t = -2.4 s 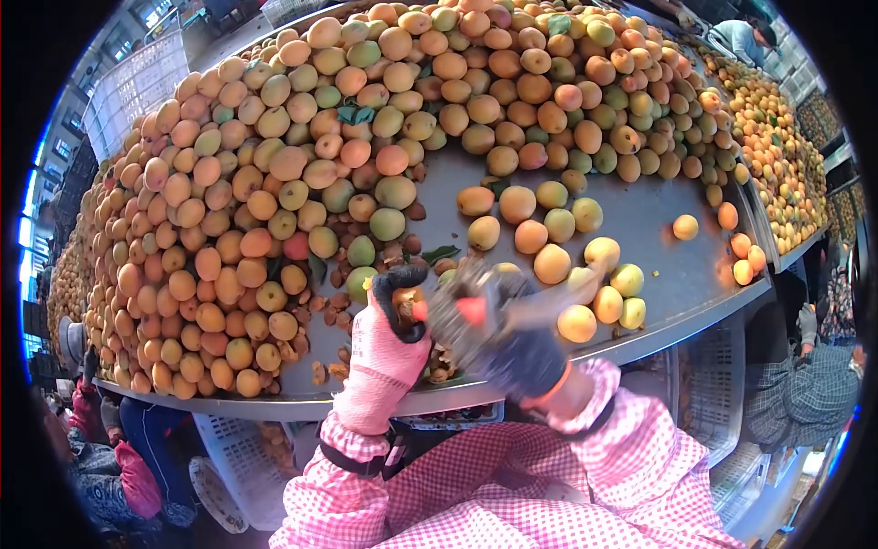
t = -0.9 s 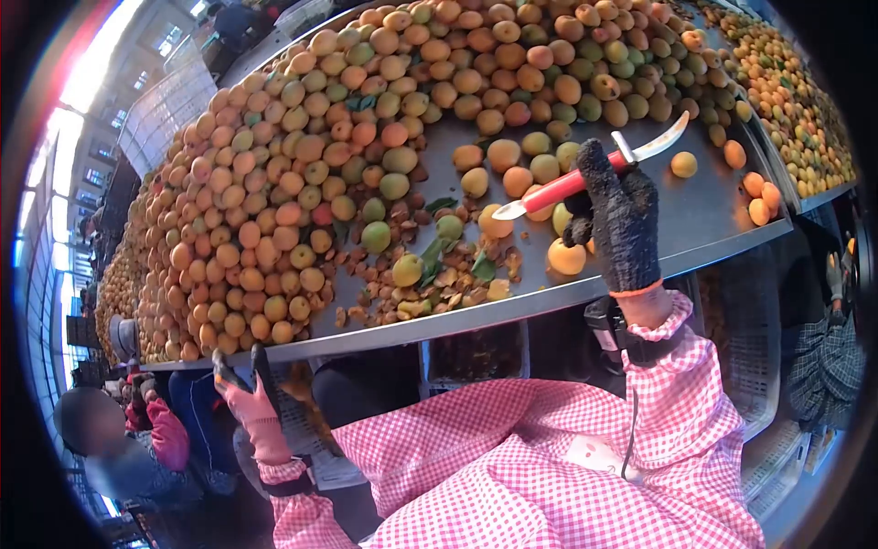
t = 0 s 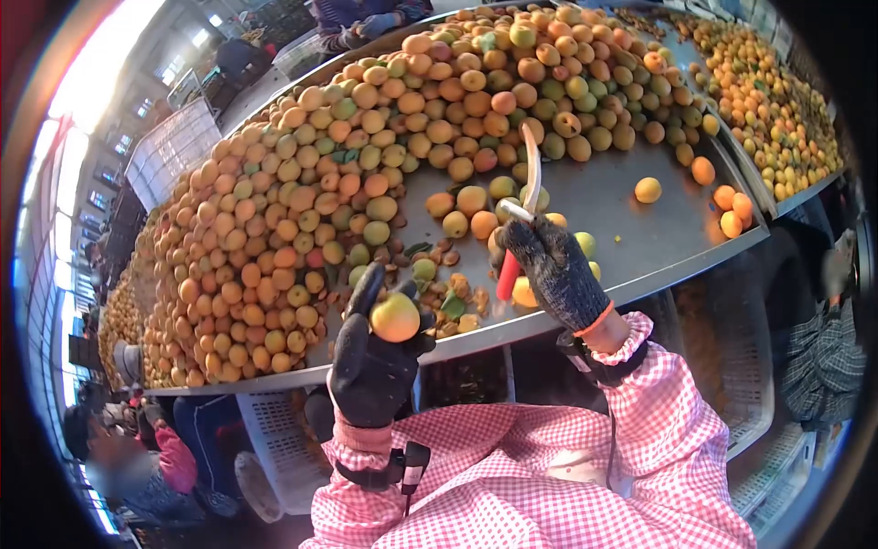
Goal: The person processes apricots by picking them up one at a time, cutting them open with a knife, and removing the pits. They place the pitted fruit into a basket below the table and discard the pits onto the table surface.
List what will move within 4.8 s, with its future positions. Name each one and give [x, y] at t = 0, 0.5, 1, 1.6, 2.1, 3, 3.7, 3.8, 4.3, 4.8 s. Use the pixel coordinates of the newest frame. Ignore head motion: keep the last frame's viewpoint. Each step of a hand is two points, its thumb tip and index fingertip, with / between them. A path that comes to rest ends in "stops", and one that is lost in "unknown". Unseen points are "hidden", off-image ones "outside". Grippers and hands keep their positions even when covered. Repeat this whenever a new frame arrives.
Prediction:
red-handled curved knife: [523, 220] [402, 479] [389, 499] [402, 487] [377, 468] [413, 476] [393, 480] [390, 464] [365, 384] [354, 280]
yellow-orange apricot: [395, 318] [379, 452] [383, 472] [384, 464] [354, 455] [367, 475] [344, 478] [343, 449] [316, 371] [365, 275]
left hand: [363, 322]/[372, 274] [357, 479]/[368, 407] [395, 482]/[332, 421] [342, 466]/[378, 443] [330, 459]/[323, 423] [301, 484]/[362, 431] [324, 503]/[329, 452] [311, 465]/[329, 417] [294, 394]/[307, 354] [361, 280]/[359, 265]
right hand: [515, 239]/[502, 232] [408, 513]/[408, 502] [388, 521]/[401, 510] [402, 496]/[416, 490] [366, 485]/[386, 475] [416, 499]/[435, 488] [381, 500]/[391, 475] [373, 504]/[378, 472] [361, 427]/[365, 402] [369, 307]/[364, 292]

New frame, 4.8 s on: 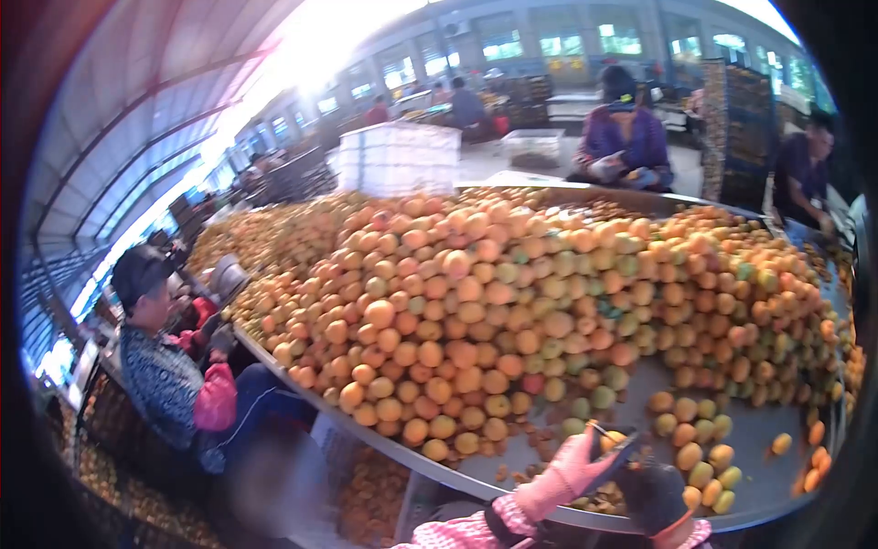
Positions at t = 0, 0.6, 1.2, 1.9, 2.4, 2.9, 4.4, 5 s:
red-handled curved knife: [617, 447] [642, 440] [672, 429] [648, 414] [685, 421] [652, 440] [694, 443] [661, 493]
yellow-orange apricot: [612, 442] [596, 445] [610, 445] [626, 443] [613, 456] [619, 445] [613, 452] [594, 450]
left hand: [621, 450]/[615, 432] [591, 460]/[595, 438] [619, 438]/[632, 445] [629, 446]/[626, 446] [623, 470]/[620, 421] [630, 446]/[636, 418] [628, 433]/[630, 421] [608, 447]/[596, 406]
right hand: [618, 475]/[619, 462] [613, 477]/[609, 464] [655, 470]/[658, 444] [633, 434]/[641, 423] [660, 435]/[666, 434] [635, 453]/[643, 447] [668, 437]/[658, 439] [631, 487]/[630, 463]

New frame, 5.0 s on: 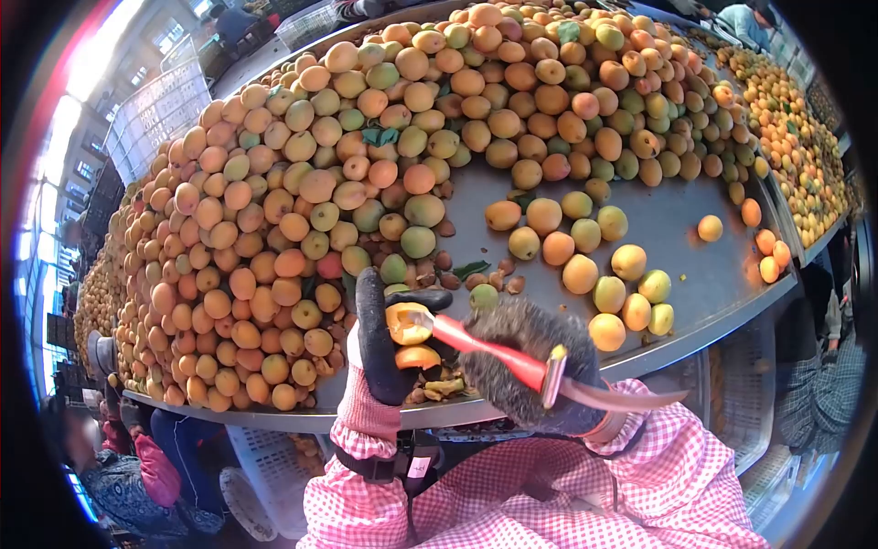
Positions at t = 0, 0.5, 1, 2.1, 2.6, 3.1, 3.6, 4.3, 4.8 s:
red-handled curved knife: [538, 376] [623, 287] [739, 261] [610, 448] outside outside outside outside outside
yellow-orange apricot: [412, 334] [267, 399] hidden hidden hidden hidden hidden hidden hidden
yellow-orange apricot: [543, 215] [543, 215] [543, 215] [495, 496] outside outside outside outside outside
left hand: [427, 323]/[387, 271] [275, 382]/[251, 349] [386, 361]/[358, 319] [516, 511]/[483, 426] outside/[401, 534] outside outside outside outside/[454, 520]
right hand: [480, 384]/[460, 346] [590, 290]/[597, 268] [756, 240]/[728, 254] [629, 483]/[607, 458] outside outside outside outside outside

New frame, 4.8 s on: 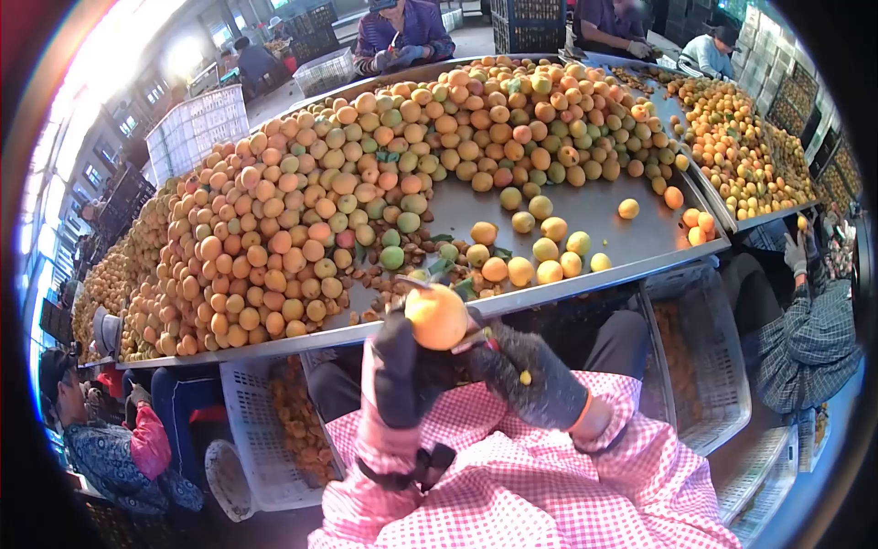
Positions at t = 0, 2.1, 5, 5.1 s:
red-handled curved knife: [476, 334] [437, 194] [432, 288] [445, 260]
yellow-orange apricot: [435, 317] [405, 225] [411, 263] [411, 258]
left hand: [444, 332]/[414, 280] [410, 230]/[411, 210] [404, 227]/[419, 233] [410, 235]/[410, 220]
right hand: [474, 366]/[465, 344] [425, 222]/[432, 201] [425, 282]/[416, 261] [432, 260]/[426, 240]

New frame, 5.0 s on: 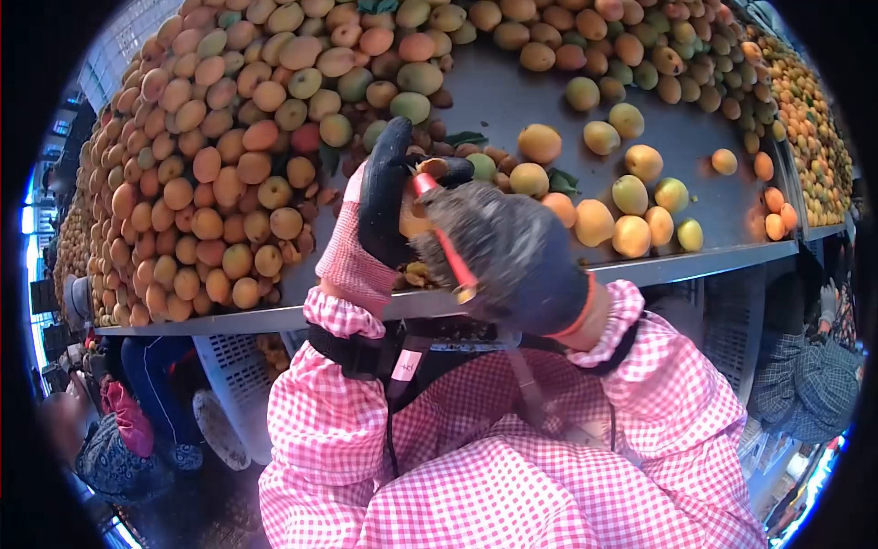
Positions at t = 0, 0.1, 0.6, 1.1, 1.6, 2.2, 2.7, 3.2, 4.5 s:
red-handled curved knife: [462, 279] [498, 234] [658, 154] [648, 173] [751, 197] [746, 141] [604, 267] [394, 208] [401, 200]
yellow-orange apricot: [418, 206] [419, 206] [471, 206] [493, 217] [210, 369] hidden hidden hidden hidden
reddish-orange apricot: [557, 210] [557, 210] [557, 210] [557, 210] [557, 210] [569, 199] [423, 297] [345, 216] [348, 168]
left hand: [405, 135]/[434, 140] [420, 161]/[417, 120] [444, 185]/[431, 147] [472, 241]/[462, 192] [222, 380]/[188, 380] [552, 229]/[561, 167] [354, 236]/[437, 238] [319, 182]/[348, 176] [284, 137]/[320, 113]
right hand: [447, 259]/[432, 220] [467, 226]/[459, 182] [580, 129]/[592, 120] [612, 147]/[627, 145] [718, 186]/[709, 180] [728, 167]/[734, 130] [589, 351]/[590, 306] [382, 260]/[414, 235] [407, 241]/[395, 221]

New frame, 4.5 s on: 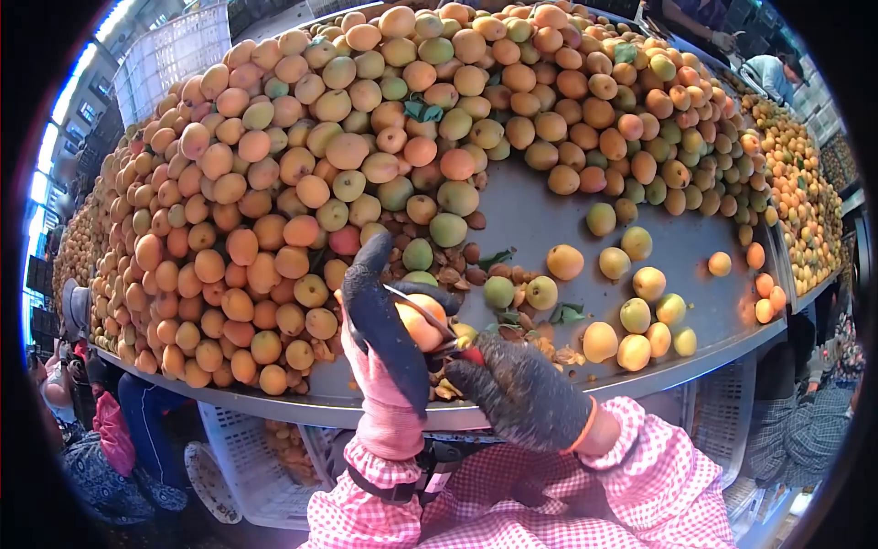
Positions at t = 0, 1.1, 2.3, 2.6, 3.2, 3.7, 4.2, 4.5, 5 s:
red-handled curved knife: [456, 343] [466, 329] [527, 262] [629, 297] [597, 367] [578, 353] [528, 429] [596, 363] [422, 469]
reddish-orange apricot: [421, 321] [428, 302] [473, 339] [452, 325] [438, 314] [455, 334] [450, 301] [404, 296] [231, 458]
left hand: [365, 286]/[387, 251] [461, 296]/[444, 276] [496, 363]/[490, 308] [458, 323]/[452, 275] [457, 319]/[409, 260] [457, 348]/[459, 279] [456, 307]/[429, 266] [369, 266]/[399, 263] [224, 447]/[220, 425]
right hand: [461, 380]/[449, 360] [478, 361]/[484, 340] [492, 315]/[512, 288] [573, 331]/[578, 322] [527, 357]/[517, 335] [511, 363]/[503, 355] [496, 410]/[487, 364] [532, 343]/[526, 312] [483, 480]/[460, 446]

